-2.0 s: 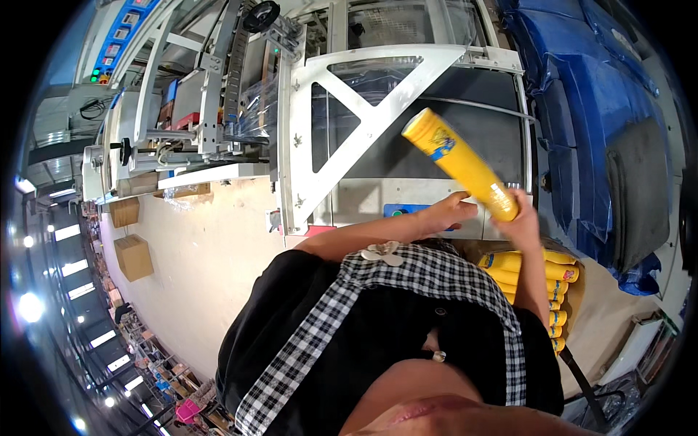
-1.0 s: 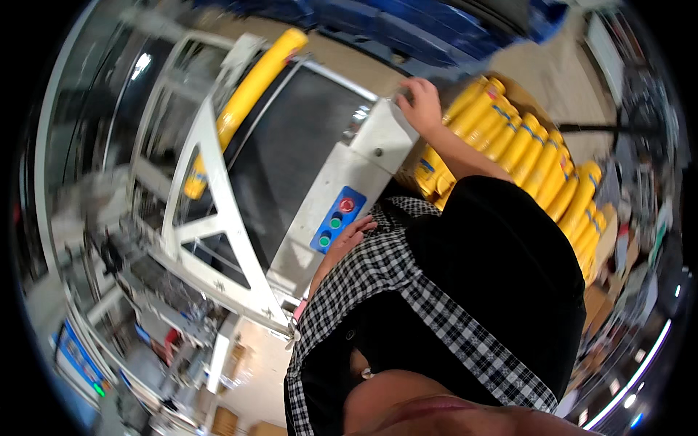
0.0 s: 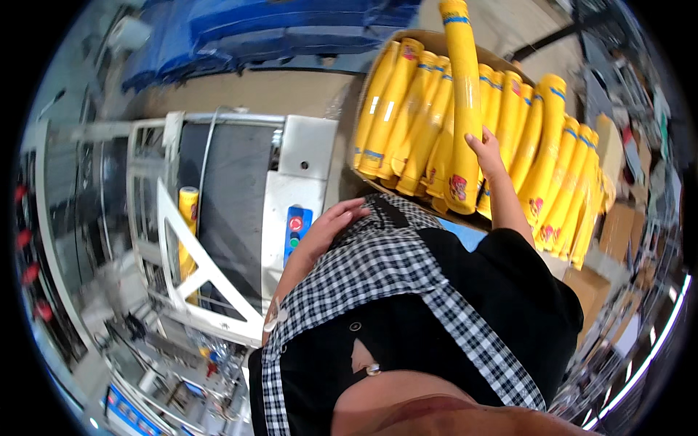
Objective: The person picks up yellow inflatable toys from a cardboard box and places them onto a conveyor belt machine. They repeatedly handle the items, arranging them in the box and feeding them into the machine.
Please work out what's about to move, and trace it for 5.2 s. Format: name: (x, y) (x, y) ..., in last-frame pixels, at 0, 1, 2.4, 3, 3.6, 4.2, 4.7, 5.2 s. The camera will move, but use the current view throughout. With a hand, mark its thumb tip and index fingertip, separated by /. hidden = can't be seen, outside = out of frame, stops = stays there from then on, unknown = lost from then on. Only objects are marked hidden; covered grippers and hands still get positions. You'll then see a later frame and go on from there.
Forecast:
yellow inflatable toy: (466, 107) (254, 113) (176, 238) stops
yellow inflatable toy: hidden hidden (467, 121) (464, 110) (261, 120) (126, 196) (182, 145) (140, 180)
left hand: (351, 213)/(362, 202) (340, 209)/(337, 195) (345, 218)/(352, 204) (345, 212)/(350, 199) (305, 214)/(307, 189) (315, 197)/(311, 185) (324, 214)/(328, 196) (333, 218)/(338, 202)
right hand: (466, 135)/(465, 125) (295, 90)/(269, 75) (450, 135)/(468, 131) (469, 108)/(458, 108) (330, 148)/(315, 111) (228, 101)/(218, 88) (259, 77)/(228, 67) (213, 107)/(184, 113)

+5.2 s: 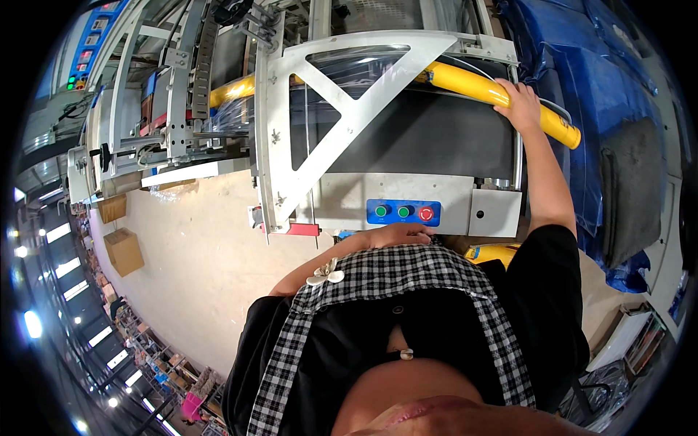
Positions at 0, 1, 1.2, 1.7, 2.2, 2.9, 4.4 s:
yellow inflatable toy: (504, 96) (535, 159) stops
yellow inflatable toy: hidden (516, 316) (510, 311) (544, 264) (412, 160) (472, 138) (465, 44)
left hand: (430, 239)/(433, 233) (426, 250)/(436, 246) (426, 260)/(436, 256) (438, 232)/(449, 220) (447, 192)/(449, 174) (423, 218)/(428, 215) (418, 231)/(423, 227)
right hand: (501, 107)/(498, 79) (494, 298)/(502, 315) (487, 297)/(486, 319) (510, 256)/(515, 247) (454, 208)/(473, 173) (510, 156)/(517, 129) (476, 69)/(471, 39)

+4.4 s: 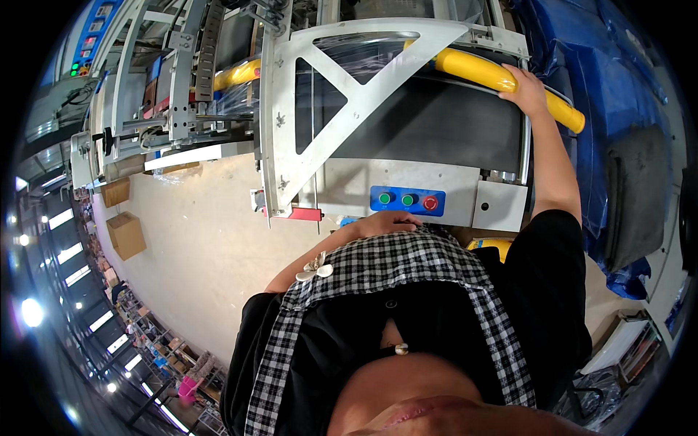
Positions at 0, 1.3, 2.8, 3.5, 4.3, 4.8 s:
yellow inflatable toy: (502, 80) (241, 75) (241, 75) (241, 75) (241, 75) hidden
yellow inflatable toy: hidden (507, 271) (454, 171) (540, 89) (488, 75) (488, 75)
yellow inflatable toy: (477, 364) (477, 364) hidden hidden hidden (522, 336)
left hand: (415, 229)/(420, 225) (419, 235)/(424, 234) (441, 212)/(444, 199) (437, 215)/(441, 210) (431, 222)/(436, 216) (450, 231)/(457, 228)
right hand: (503, 92)/(505, 63) (494, 256)/(492, 277) (476, 195)/(483, 168) (543, 106)/(545, 80) (540, 133)/(545, 128) (507, 320)/(510, 335)

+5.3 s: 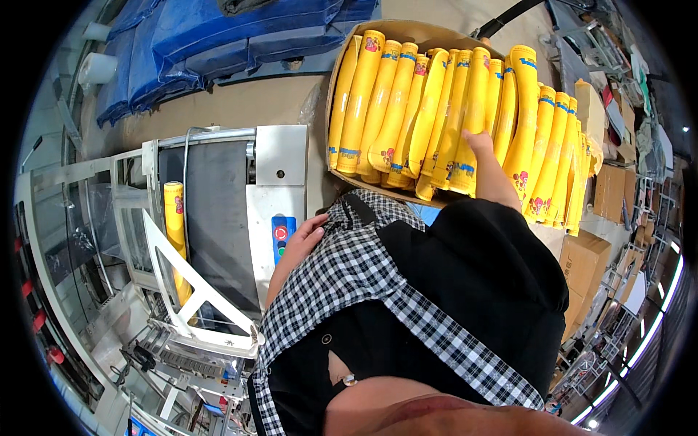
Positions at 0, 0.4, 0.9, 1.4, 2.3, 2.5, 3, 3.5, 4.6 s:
yellow inflatable toy: (473, 122) (365, 108) (202, 222) (262, 236) (177, 162) (166, 173) (161, 220) stops
yellow inflatable toy: (526, 122) (526, 122) hidden hidden hidden hidden hidden (548, 112) (203, 253)
left hand: (322, 229)/(325, 216) (313, 214)/(293, 185) (275, 233)/(251, 219) (304, 241)/(283, 221) (313, 232)/(304, 217) (313, 238)/(301, 227) (315, 240)/(306, 229) (314, 228)/(313, 212) (229, 237)/(233, 195)
right hand: (461, 133)/(474, 134) (376, 131)/(367, 117) (279, 160)/(234, 147) (305, 165)/(283, 166) (234, 91)/(214, 90) (213, 108)/(195, 109) (237, 111)/(226, 103) (511, 124)/(530, 123) (309, 207)/(300, 207)

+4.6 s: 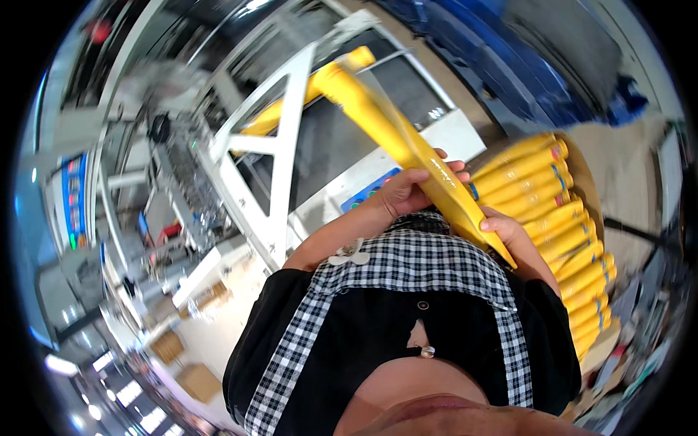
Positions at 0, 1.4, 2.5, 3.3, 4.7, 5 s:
yellow inflatable toy: (414, 158) (410, 81) (380, 42) (153, 220) stops
yellow inflatable toy: hidden hidden hidden (559, 242) (359, 153) (364, 153)
left hand: (426, 170)/(451, 151) (444, 210)/(449, 203) (440, 217)/(448, 212) (456, 219)/(464, 213) (420, 174)/(417, 147) (421, 174)/(415, 154)
right hand: (478, 224)/(454, 207) (483, 96)/(482, 69) (414, 55)/(404, 36) (529, 234)/(542, 241) (449, 182)/(428, 155) (419, 175)/(406, 147)

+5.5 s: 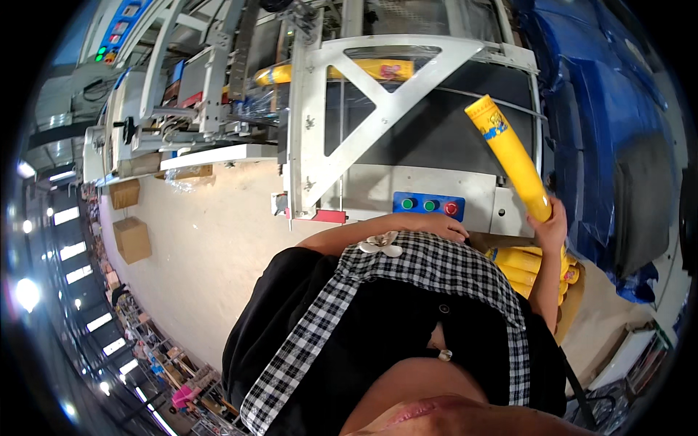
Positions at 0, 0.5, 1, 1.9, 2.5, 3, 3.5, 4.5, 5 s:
yellow inflatable toy: (528, 185) (564, 146) (537, 110) (448, 83) stops
yellow inflatable toy: hidden hidden hidden hidden (513, 311) (606, 246) (501, 189) (557, 143) (532, 112)
left hand: (463, 242)/(467, 239) (465, 245)/(467, 242) (460, 247)/(461, 245) (455, 260)/(458, 257) (458, 264)/(460, 261) (545, 215)/(553, 224) (508, 243)/(512, 211) (466, 252)/(466, 251) (457, 246)/(465, 245)
right hand: (531, 215)/(546, 199) (568, 163)/(579, 144) (538, 125)/(544, 102) (487, 300)/(491, 306) (522, 310)/(516, 303) (526, 329)/(534, 290) (501, 247)/(519, 218) (562, 160)/(568, 134) (539, 128)/(540, 102)

